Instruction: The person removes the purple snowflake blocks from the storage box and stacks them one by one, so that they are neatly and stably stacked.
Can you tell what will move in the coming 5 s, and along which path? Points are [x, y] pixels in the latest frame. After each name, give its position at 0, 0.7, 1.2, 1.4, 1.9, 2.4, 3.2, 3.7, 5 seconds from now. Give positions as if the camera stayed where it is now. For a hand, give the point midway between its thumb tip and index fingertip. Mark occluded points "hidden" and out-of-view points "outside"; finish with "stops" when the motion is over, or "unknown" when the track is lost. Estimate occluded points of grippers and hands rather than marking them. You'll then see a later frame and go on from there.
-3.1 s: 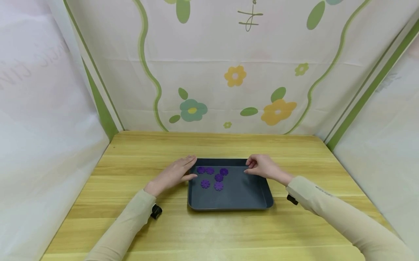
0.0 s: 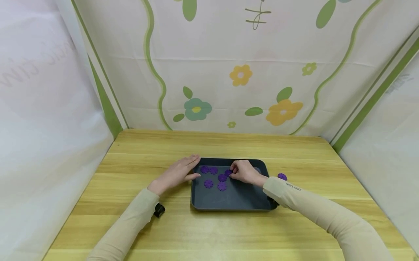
purple snowflake block: [228, 173] [230, 173] [229, 173] [229, 173] [230, 174] [231, 174] [241, 168] [255, 165] [282, 171]
right hand: [231, 175] [231, 175] [230, 175] [230, 176] [231, 177] [232, 178] [243, 171] [257, 167] [285, 174]

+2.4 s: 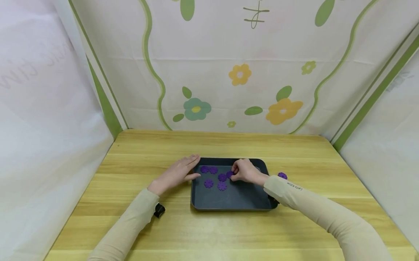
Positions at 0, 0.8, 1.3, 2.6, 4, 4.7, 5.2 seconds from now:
purple snowflake block: [230, 174] [241, 168] [255, 164] [282, 170] [283, 175] stops
right hand: [232, 177] [243, 171] [257, 167] [285, 173] [287, 179] [284, 173] [266, 169]

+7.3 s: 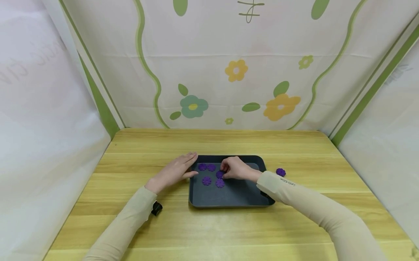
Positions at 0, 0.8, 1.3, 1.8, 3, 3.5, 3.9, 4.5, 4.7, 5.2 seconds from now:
purple snowflake block: [220, 175] [219, 174] [219, 174] [220, 174] [237, 165] [255, 162] [268, 162] [279, 167] [280, 168] [281, 170]
right hand: [222, 176] [220, 176] [220, 177] [220, 177] [238, 168] [258, 164] [270, 166] [281, 170] [282, 172] [284, 174]

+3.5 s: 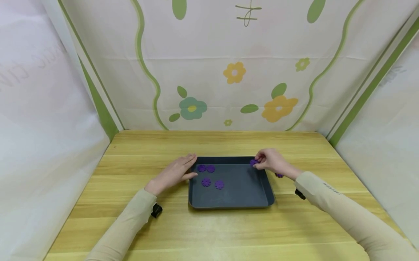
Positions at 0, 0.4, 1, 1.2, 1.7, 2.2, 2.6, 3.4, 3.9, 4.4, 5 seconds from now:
purple snowflake block: [254, 162] [266, 163] [277, 167] [279, 169] stops
right hand: [256, 165] [269, 166] [280, 171] [281, 173] [282, 175] [282, 174] [282, 175] [276, 167] [259, 169] [244, 175] [231, 179]

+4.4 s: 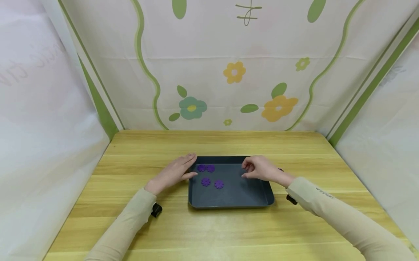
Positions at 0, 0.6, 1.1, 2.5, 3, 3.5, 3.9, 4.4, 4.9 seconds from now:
purple snowflake block: [219, 184] [219, 184] [219, 184] [218, 185] [217, 185] [221, 182] [229, 178] [241, 174] [251, 170]
right hand: [244, 174] [231, 179] [223, 183] [218, 186] [218, 187] [221, 184] [229, 180] [241, 177] [253, 173]

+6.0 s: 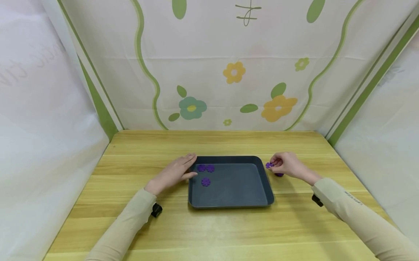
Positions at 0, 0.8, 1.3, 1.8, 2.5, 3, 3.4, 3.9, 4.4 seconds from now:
purple snowflake block: [270, 165] [278, 168] [279, 170] [279, 171] [278, 170] [278, 172] [278, 172] [278, 172] hidden
right hand: [273, 168] [281, 171] [282, 173] [281, 174] [281, 174] [282, 172] [279, 167] [265, 167] [250, 169]

